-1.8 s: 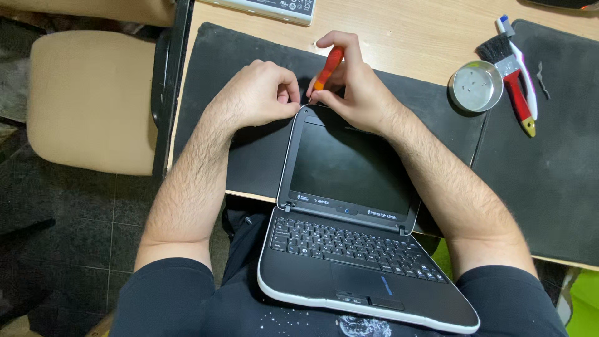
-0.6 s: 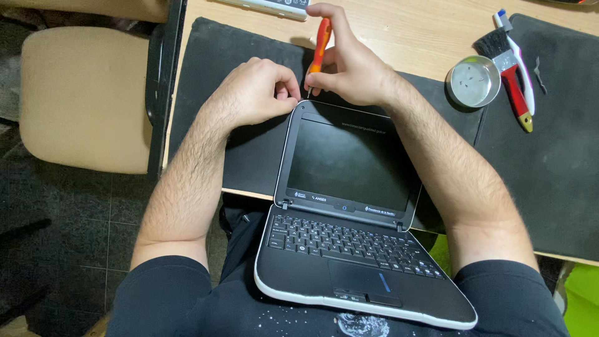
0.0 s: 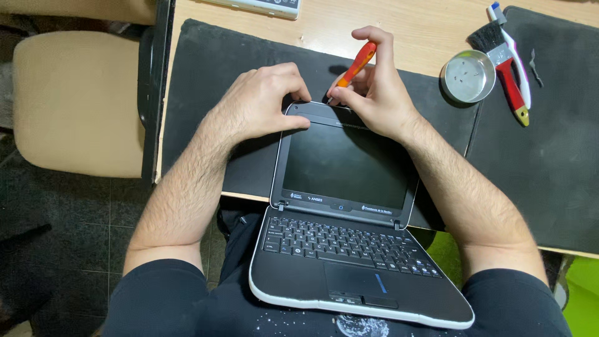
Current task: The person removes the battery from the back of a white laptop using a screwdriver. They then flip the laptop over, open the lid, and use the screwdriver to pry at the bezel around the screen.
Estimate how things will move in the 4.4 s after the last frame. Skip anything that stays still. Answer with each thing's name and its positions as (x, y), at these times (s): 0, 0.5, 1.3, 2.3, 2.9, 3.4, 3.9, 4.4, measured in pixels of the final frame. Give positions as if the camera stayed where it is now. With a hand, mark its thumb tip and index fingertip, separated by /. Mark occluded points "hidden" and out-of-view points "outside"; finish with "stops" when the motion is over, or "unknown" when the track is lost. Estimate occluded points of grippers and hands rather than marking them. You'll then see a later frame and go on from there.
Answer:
red and orange screwdriver: (354, 68) (354, 70) (350, 68) (401, 82) (415, 87) (414, 87) (415, 87) (407, 95)
right hand: (331, 93)/(353, 44) (334, 95)/(353, 50) (331, 98)/(347, 42) (380, 99)/(406, 56) (391, 104)/(419, 63) (389, 106)/(417, 64) (391, 105)/(417, 63) (388, 112)/(412, 75)

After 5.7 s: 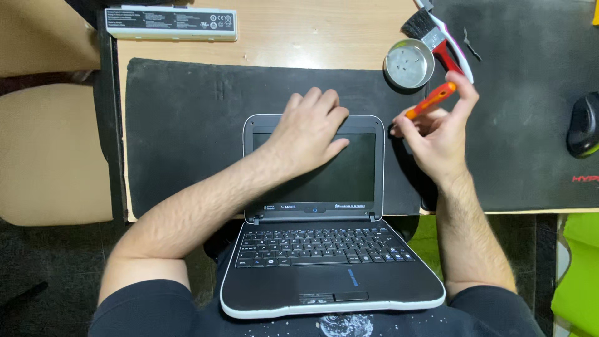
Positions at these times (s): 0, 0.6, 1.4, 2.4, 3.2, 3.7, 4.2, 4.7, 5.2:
red and orange screwdriver: (427, 103) (428, 119) (420, 123) (426, 142) (419, 156) (407, 157) (410, 155) (420, 167) (413, 169)
left hand: (345, 143)/(342, 117) (354, 134)/(353, 108) (358, 134)/(352, 115) stops
right hand: (400, 120)/(452, 73) (400, 125)/(437, 107) (395, 129)/(436, 102) (398, 147)/(441, 123) (393, 157)/(432, 143) (391, 156)/(414, 144) (388, 158)/(418, 142) (392, 170)/(432, 154) (389, 171)/(426, 159)

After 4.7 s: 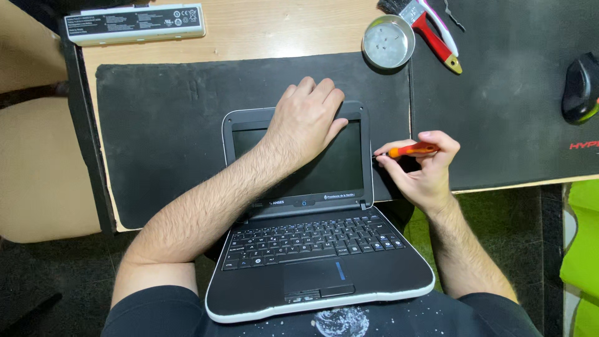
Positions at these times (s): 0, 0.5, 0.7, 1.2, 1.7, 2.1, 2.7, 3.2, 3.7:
red and orange screwdriver: (407, 151) (401, 153) (398, 154) (388, 156) (410, 163) (406, 169) (400, 179) (404, 174) (416, 164)
left hand: (343, 123)/(336, 103) (343, 122)/(336, 103) (343, 121)/(337, 102) (343, 121)/(337, 102) (343, 126)/(339, 100) (341, 128)/(337, 101) (341, 128)/(337, 102) (339, 129)/(334, 100) (308, 131)/(289, 103)
right hand: (379, 156)/(419, 136) (377, 157)/(413, 141) (378, 155)/(408, 142) (374, 154)/(388, 147) (381, 170)/(423, 148) (378, 176)/(420, 157) (379, 181)/(409, 166) (380, 181)/(413, 156) (388, 175)/(433, 134)

